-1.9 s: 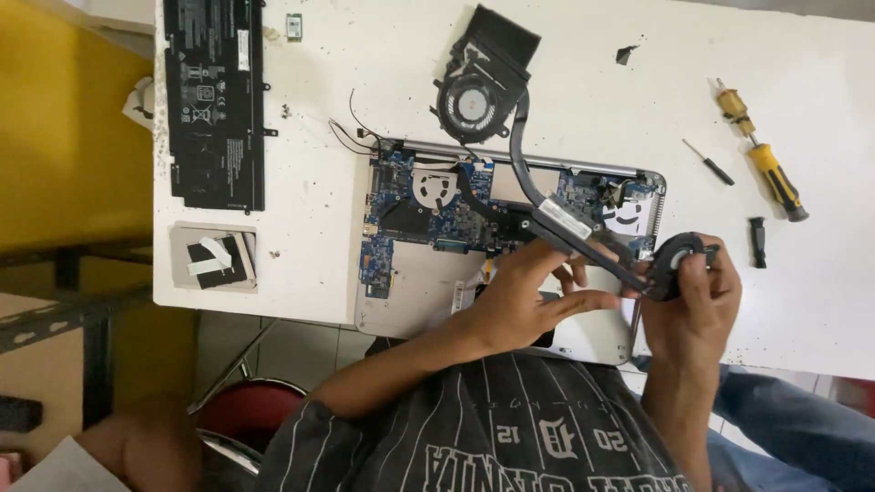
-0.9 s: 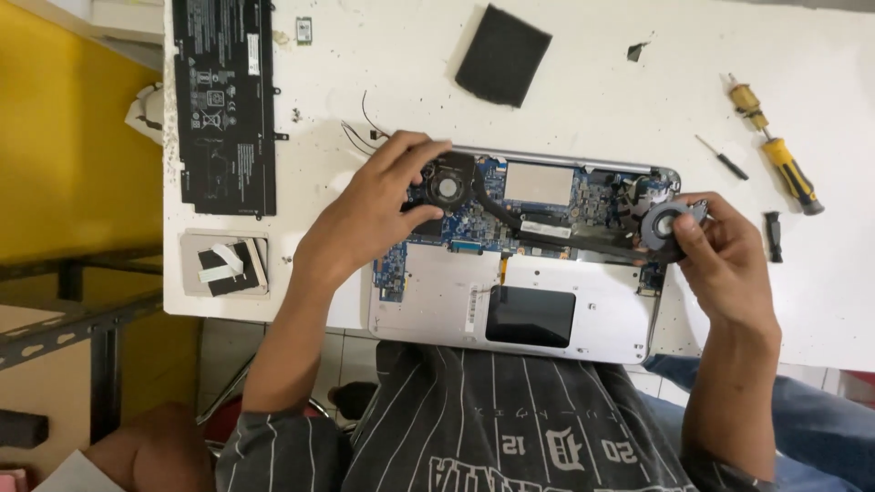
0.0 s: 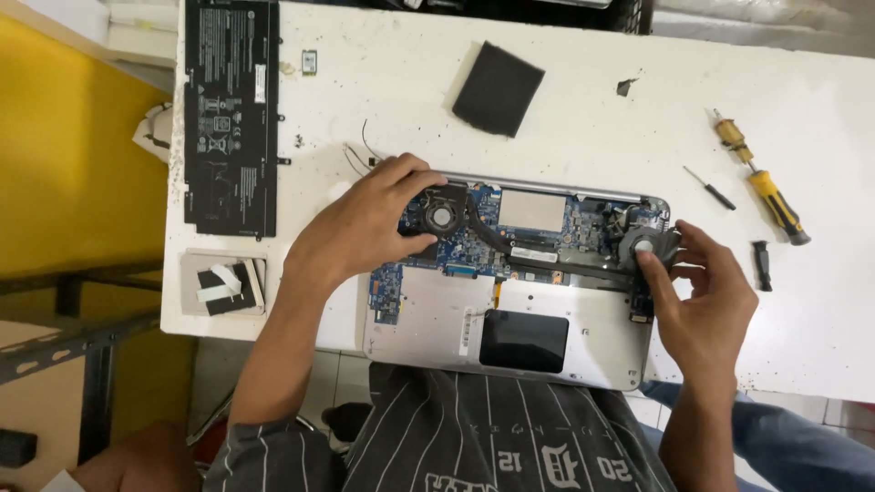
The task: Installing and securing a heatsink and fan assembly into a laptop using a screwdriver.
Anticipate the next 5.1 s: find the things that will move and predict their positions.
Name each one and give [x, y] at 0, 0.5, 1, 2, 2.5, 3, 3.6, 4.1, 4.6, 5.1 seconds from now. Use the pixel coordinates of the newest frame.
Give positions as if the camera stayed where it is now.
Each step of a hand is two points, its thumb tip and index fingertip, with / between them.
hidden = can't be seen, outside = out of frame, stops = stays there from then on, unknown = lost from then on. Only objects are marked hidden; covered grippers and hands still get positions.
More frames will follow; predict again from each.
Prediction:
black dual-fan heatsink assembly: [528, 256] [528, 253] [530, 255] [538, 250] [552, 285] [543, 288] [517, 310] [531, 261] [539, 255] [537, 243]
left hand: [433, 243]/[443, 183] [430, 236]/[441, 181] [434, 243]/[446, 183] [438, 238]/[448, 179] [446, 278]/[465, 208] [472, 243]/[487, 242] [448, 250]/[461, 252] [465, 203]/[475, 211] [480, 211]/[490, 204] [455, 191]/[454, 185]
right hand: [646, 255]/[683, 225] [661, 254]/[693, 227] [652, 260]/[679, 230] [661, 259]/[688, 242] [706, 264]/[696, 252] [718, 260]/[705, 246] [638, 216]/[620, 206] [685, 196]/[658, 204] [654, 226]/[654, 219] [660, 205]/[661, 218]

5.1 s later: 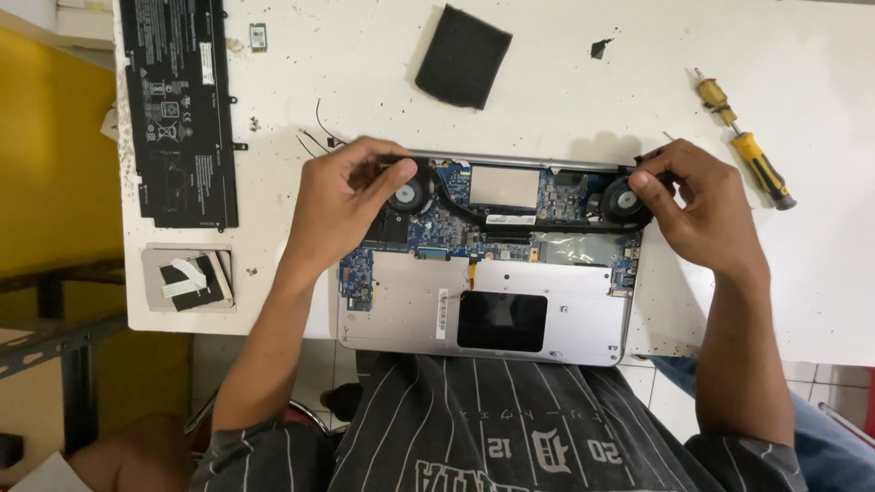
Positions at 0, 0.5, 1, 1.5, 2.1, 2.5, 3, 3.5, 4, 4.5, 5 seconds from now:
black dual-fan heatsink assembly: [506, 221] [509, 221] [556, 208] [561, 209] [558, 211] [557, 213] [554, 216] [525, 232] [511, 233] stops
left hand: [412, 171]/[413, 163] [416, 178]/[409, 155] [416, 187]/[439, 161] [509, 246]/[505, 236] [504, 242]/[506, 238] [512, 285]/[533, 234] [469, 323]/[451, 300] [441, 228]/[451, 164] [407, 233]/[422, 164] [409, 226]/[426, 175] [403, 225]/[422, 171]
right hand: [636, 175]/[638, 188] [636, 174]/[634, 185] [680, 145]/[649, 179] [687, 148]/[650, 177] [689, 146]/[645, 175] [685, 146]/[647, 177] [684, 150]/[656, 184] [668, 166]/[636, 189] [659, 174]/[625, 189] [660, 183]/[636, 203] [650, 187]/[636, 196]

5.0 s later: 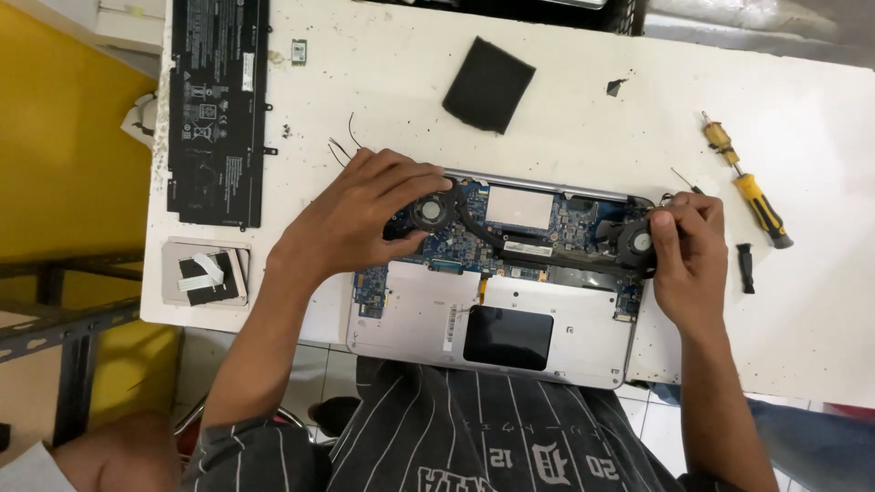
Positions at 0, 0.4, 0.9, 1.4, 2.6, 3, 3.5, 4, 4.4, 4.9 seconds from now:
black dual-fan heatsink assembly: [522, 250] [521, 253] [518, 263] [521, 284] [525, 283] [536, 290] [545, 272] [550, 261] [539, 258] [523, 265]
left hand: [426, 233]/[449, 184] [426, 236]/[447, 189] [417, 241]/[440, 195] [430, 263]/[439, 213] [425, 274]/[408, 204] [438, 282]/[438, 214] [448, 256]/[476, 198] [457, 247]/[484, 188] [446, 246]/[474, 186] [434, 248]/[460, 189]
right hand: [660, 214]/[645, 223] [651, 219]/[651, 214] [684, 251]/[687, 230] [658, 264]/[651, 242] [635, 257]/[657, 238] [642, 268]/[665, 244] [660, 245]/[679, 239] [672, 234]/[696, 226] [662, 239]/[685, 213] [644, 256]/[663, 234]

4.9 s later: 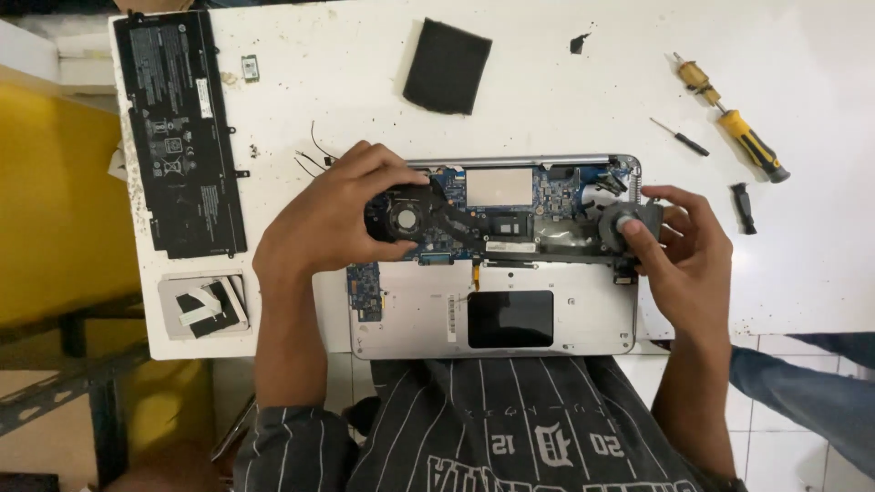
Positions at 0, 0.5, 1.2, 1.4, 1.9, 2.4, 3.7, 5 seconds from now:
black dual-fan heatsink assembly: [506, 250] [491, 256] [503, 227] [508, 229] [495, 229] [509, 233] [491, 229] [495, 225]
left hand: [413, 248]/[428, 184] [398, 247]/[419, 185] [415, 235]/[425, 165] [415, 235]/[429, 160] [393, 238]/[408, 161] [408, 241]/[424, 174] [393, 235]/[414, 178] [400, 232]/[416, 176]
right hand: [628, 220]/[645, 194] [617, 225]/[600, 195] [631, 181]/[626, 166] [638, 182]/[632, 169] [628, 183]/[634, 178] [645, 187]/[654, 182] [609, 189]/[635, 175] [613, 182]/[633, 171]

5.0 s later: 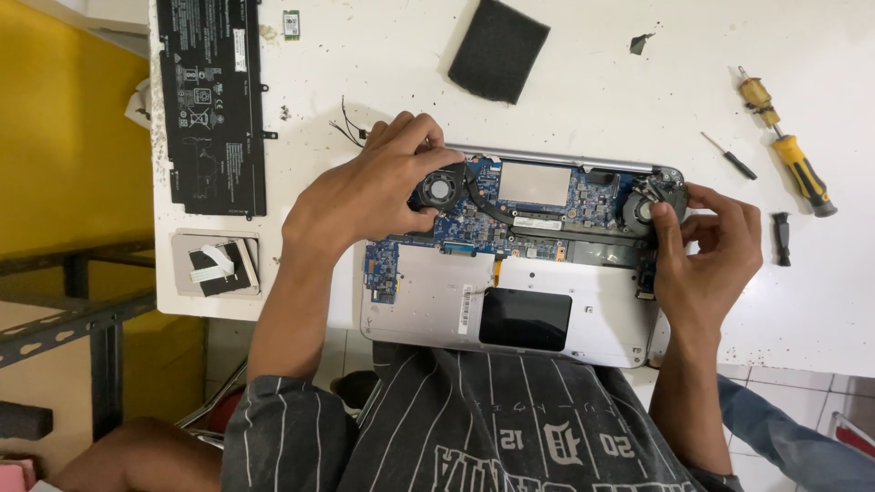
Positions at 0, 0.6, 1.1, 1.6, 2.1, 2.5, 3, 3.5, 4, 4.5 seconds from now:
left hand: [433, 219]/[457, 163] [429, 212]/[458, 160] [425, 205]/[460, 154] [424, 206]/[454, 160] [450, 212]/[457, 166] [497, 214]/[462, 162] [513, 218]/[462, 169] [526, 219]/[482, 141] [523, 223]/[476, 156] [524, 223]/[474, 156]
right hand: [662, 198]/[685, 189] [661, 202]/[687, 186] [660, 201]/[685, 189] [651, 203]/[665, 202] [562, 245]/[554, 226] [545, 248]/[529, 225] [538, 241]/[536, 217] [729, 207]/[726, 198] [669, 218]/[687, 207] [667, 206]/[689, 193]

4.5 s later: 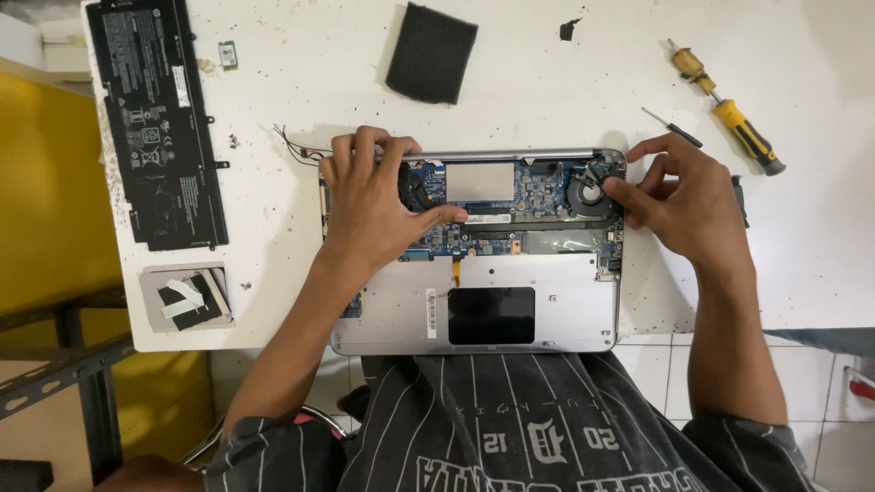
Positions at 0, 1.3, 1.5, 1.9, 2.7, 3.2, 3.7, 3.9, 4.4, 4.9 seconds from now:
left hand: [469, 217]/[413, 158] [560, 254]/[572, 216] [567, 259]/[575, 217] [571, 262]/[576, 219] [402, 215]/[396, 169] [389, 209]/[393, 181] [411, 220]/[393, 188] [412, 206]/[393, 183] [417, 205]/[412, 165] [408, 203]/[414, 186]

